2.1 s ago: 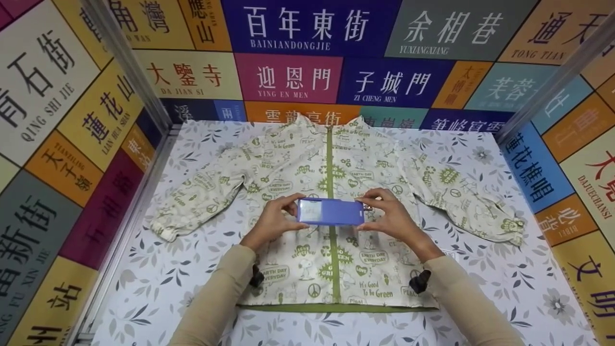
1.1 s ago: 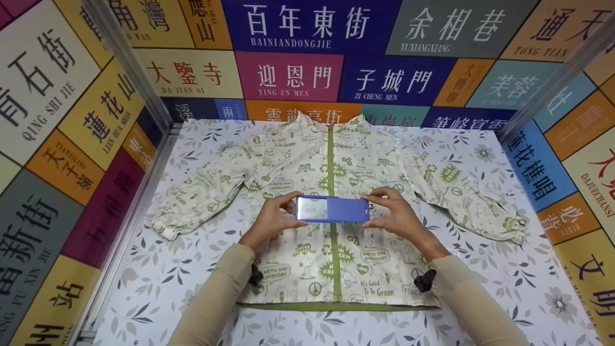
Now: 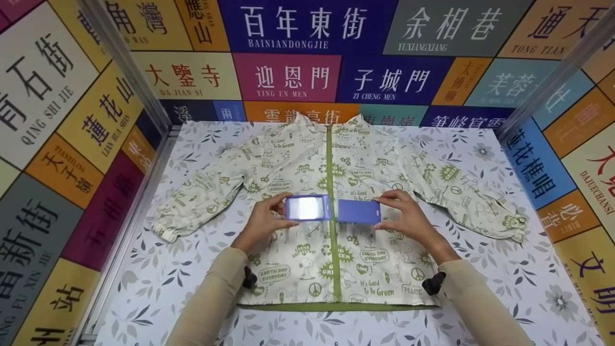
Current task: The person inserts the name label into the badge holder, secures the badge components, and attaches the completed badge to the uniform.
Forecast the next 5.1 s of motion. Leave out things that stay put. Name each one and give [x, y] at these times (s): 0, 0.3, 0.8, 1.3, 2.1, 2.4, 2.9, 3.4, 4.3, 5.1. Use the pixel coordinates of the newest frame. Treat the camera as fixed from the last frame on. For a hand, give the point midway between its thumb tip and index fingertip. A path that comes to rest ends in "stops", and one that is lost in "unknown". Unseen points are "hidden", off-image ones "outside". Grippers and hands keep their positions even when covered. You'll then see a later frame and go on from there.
solid blue badge back plate: [359, 211] [361, 214] [363, 219] [363, 222] stops
right hand: [380, 209] [381, 210] [383, 216] [384, 219] [383, 222] [382, 221] [382, 222] [382, 221] [405, 211] [455, 234]

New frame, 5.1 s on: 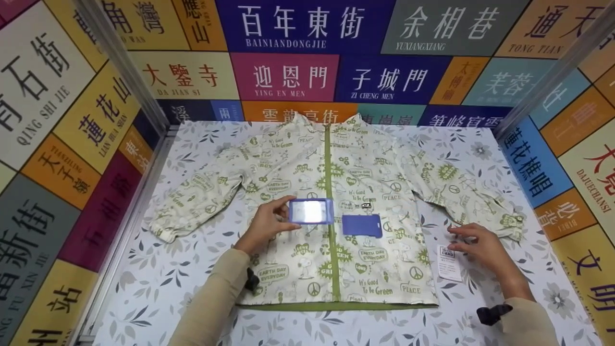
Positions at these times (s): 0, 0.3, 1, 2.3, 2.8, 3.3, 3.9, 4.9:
blue badge holder frame with clear window: [310, 211] [311, 211] [310, 212] [311, 211] [313, 212] [314, 212] [318, 211] [323, 210]
white printed name label: [449, 263] [449, 263] [449, 262] [451, 255] [453, 242] [430, 225] [391, 212] [360, 208]
left hand: [304, 206] [304, 206] [304, 207] [304, 206] [306, 206] [307, 206] [312, 206] [318, 205]
right hand: [453, 233] [455, 241] [456, 245] [465, 239] [468, 226] [445, 215] [410, 208] [379, 205]

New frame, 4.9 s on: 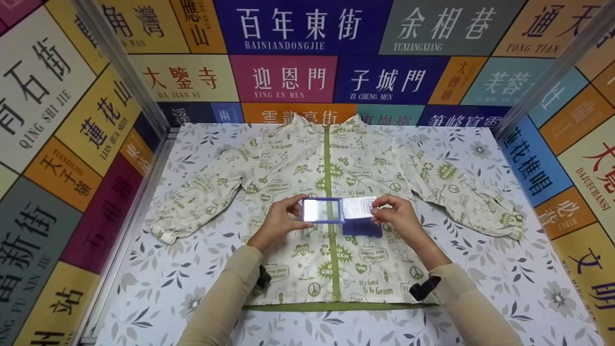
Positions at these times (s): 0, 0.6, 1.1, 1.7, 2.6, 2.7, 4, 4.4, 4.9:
white printed name label: [359, 208] [357, 208] [353, 209] [347, 210] [339, 210] [339, 210] [333, 210] stops
right hand: [378, 205] [374, 205] [370, 205] [364, 205] [355, 206] [355, 206] [351, 206] [349, 205] [351, 199]

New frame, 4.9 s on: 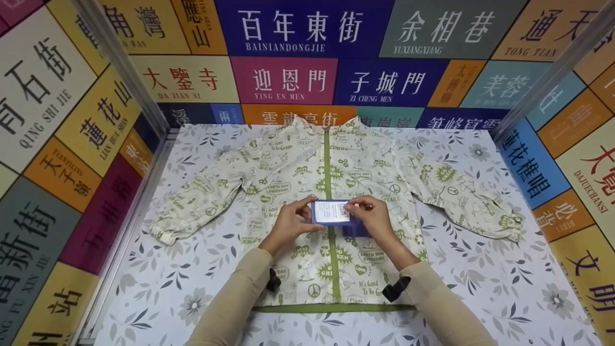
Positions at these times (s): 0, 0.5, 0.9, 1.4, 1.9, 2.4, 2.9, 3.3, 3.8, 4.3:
blue badge holder frame with clear window: [332, 212] [329, 212] [322, 212] stops
solid blue badge back plate: [357, 230] [357, 230] [357, 230] [357, 230] [363, 228] [363, 227] [365, 227] [367, 222] [366, 213] [361, 213]
white printed name label: [332, 211] [328, 212] [321, 212] stops
left hand: [326, 208] [323, 209] [315, 208] stops
right hand: [351, 200] [362, 200] [379, 204] [383, 215] [382, 223] [380, 222] [382, 223] [385, 218] [386, 210] [380, 209]

